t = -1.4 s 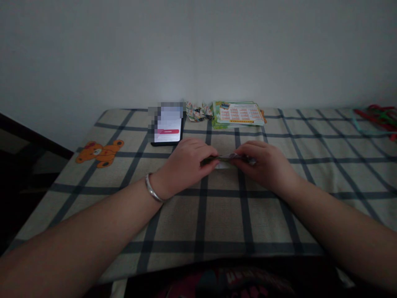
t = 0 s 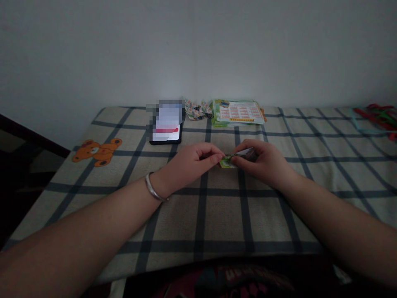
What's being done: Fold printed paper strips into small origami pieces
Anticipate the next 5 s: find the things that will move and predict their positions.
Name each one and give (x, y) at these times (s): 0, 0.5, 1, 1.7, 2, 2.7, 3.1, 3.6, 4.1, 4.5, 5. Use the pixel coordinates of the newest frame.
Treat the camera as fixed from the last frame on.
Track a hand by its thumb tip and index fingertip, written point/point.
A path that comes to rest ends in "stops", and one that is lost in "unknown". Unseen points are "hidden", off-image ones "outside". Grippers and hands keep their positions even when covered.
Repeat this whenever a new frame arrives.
small folded printed paper: (229, 160) (229, 163) (229, 162) (227, 165) (226, 163) (224, 167) (226, 161) (225, 150) stops
left hand: (222, 156)/(223, 162) (223, 164)/(225, 166) (219, 162)/(219, 165) (219, 164)/(219, 166) (219, 166)/(218, 168) (212, 164)/(212, 165) (219, 163)/(220, 163) (206, 148)/(206, 151) (209, 156)/(208, 158) (210, 158)/(209, 161) (212, 160)/(221, 153)
right hand: (231, 160)/(234, 158) (230, 163)/(232, 162) (231, 162)/(231, 162) (228, 163)/(229, 166) (229, 165)/(231, 168) (234, 163)/(233, 165) (232, 161)/(230, 161) (232, 162)/(232, 143) (232, 162)/(238, 150) (233, 159)/(236, 148) (232, 163)/(229, 161)

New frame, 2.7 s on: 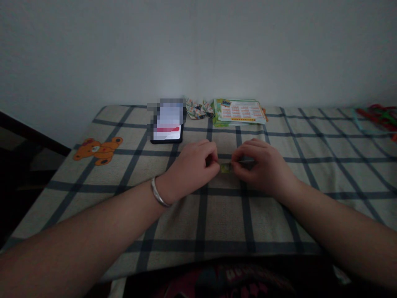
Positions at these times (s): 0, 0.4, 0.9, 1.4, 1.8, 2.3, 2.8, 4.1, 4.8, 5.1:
small folded printed paper: (226, 167) (227, 160) (227, 150) (229, 151) (229, 151) (226, 151) (228, 152) stops
left hand: (213, 164)/(213, 165) (220, 162)/(222, 163) (208, 147)/(207, 150) (211, 156)/(210, 158) (212, 158)/(210, 160) (214, 160)/(223, 153) (219, 162)/(223, 162) (215, 157)/(212, 159) stops
right hand: (235, 163)/(235, 165) (233, 161)/(232, 160) (234, 162)/(234, 142) (234, 162)/(240, 150) (234, 158)/(238, 148) (234, 163)/(231, 161) (235, 156)/(236, 154) (238, 154)/(246, 147) (243, 151)/(242, 147) (242, 151)/(241, 148)

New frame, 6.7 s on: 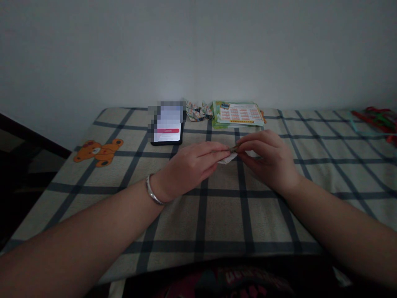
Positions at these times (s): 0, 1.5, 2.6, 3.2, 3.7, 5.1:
small folded printed paper: (229, 156) (227, 149) (220, 160) stops
left hand: (218, 163)/(231, 155) (214, 154)/(212, 156) (221, 162)/(219, 163) (222, 162)/(222, 164) stops
right hand: (240, 153)/(238, 153) (239, 153)/(237, 155) (231, 162)/(230, 162) (233, 152)/(231, 164) (228, 163)/(230, 166) (231, 166)/(233, 166)

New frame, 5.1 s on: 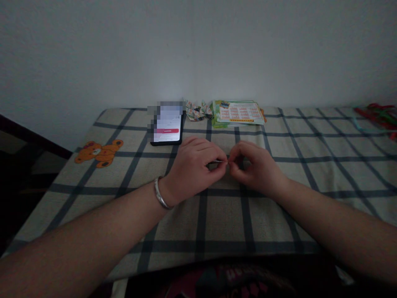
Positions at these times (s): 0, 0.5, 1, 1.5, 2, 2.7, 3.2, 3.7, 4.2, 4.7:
small folded printed paper: (222, 161) (223, 161) (223, 157) (224, 146) (228, 148) (233, 154) (232, 159) (228, 161) (226, 162) (222, 162)
left hand: (222, 162)/(222, 165) (220, 162)/(221, 164) (221, 159)/(222, 161) (216, 154)/(214, 153) (214, 152)/(214, 151) (218, 156)/(220, 155) (222, 157)/(221, 158) (223, 159)/(222, 158) (221, 161)/(218, 159) (220, 162)/(217, 159)
right hand: (230, 165)/(232, 166) (234, 165)/(234, 163) (231, 161)/(229, 162) (235, 151)/(236, 149) (235, 154)/(235, 154) (231, 157)/(232, 155) (233, 160)/(233, 160) (232, 164)/(231, 163) (229, 165)/(227, 164) (231, 168)/(225, 168)

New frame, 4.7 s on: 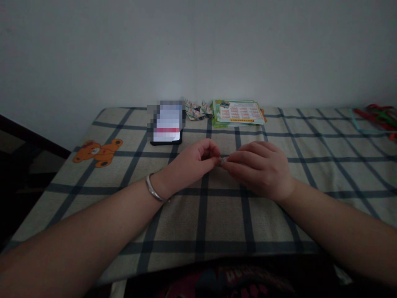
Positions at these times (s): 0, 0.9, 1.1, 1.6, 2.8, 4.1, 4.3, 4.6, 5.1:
small folded printed paper: (223, 161) (227, 161) (227, 161) (227, 162) (226, 146) (221, 150) (223, 152) stops
left hand: (221, 161)/(217, 159) (221, 163)/(222, 166) (220, 163)/(221, 167) (219, 161)/(218, 165) (210, 148)/(211, 148) (220, 157)/(223, 141) (221, 154)/(225, 141) stops
right hand: (231, 168)/(225, 167) (231, 166)/(231, 167) (231, 167)/(231, 168) (236, 164)/(235, 167) (238, 152)/(237, 137) (231, 155)/(230, 155) (230, 157)/(229, 154) (226, 160)/(225, 155) (224, 164)/(222, 157)

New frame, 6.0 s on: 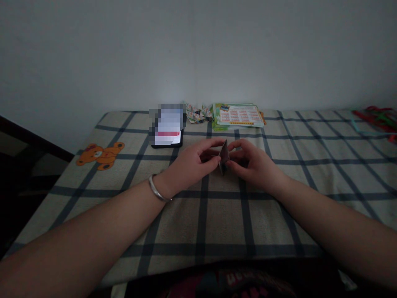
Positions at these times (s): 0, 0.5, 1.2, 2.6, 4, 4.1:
small folded printed paper: (224, 157) (224, 159) (223, 161) (223, 166) (221, 160) (221, 160)
left hand: (220, 160)/(228, 144) (218, 160)/(230, 146) (215, 157)/(227, 148) (216, 168)/(224, 164) (211, 165)/(220, 158) (210, 170)/(221, 160)
right hand: (227, 166)/(226, 153) (229, 164)/(228, 156) (233, 161)/(233, 161) (234, 165)/(229, 167) stops

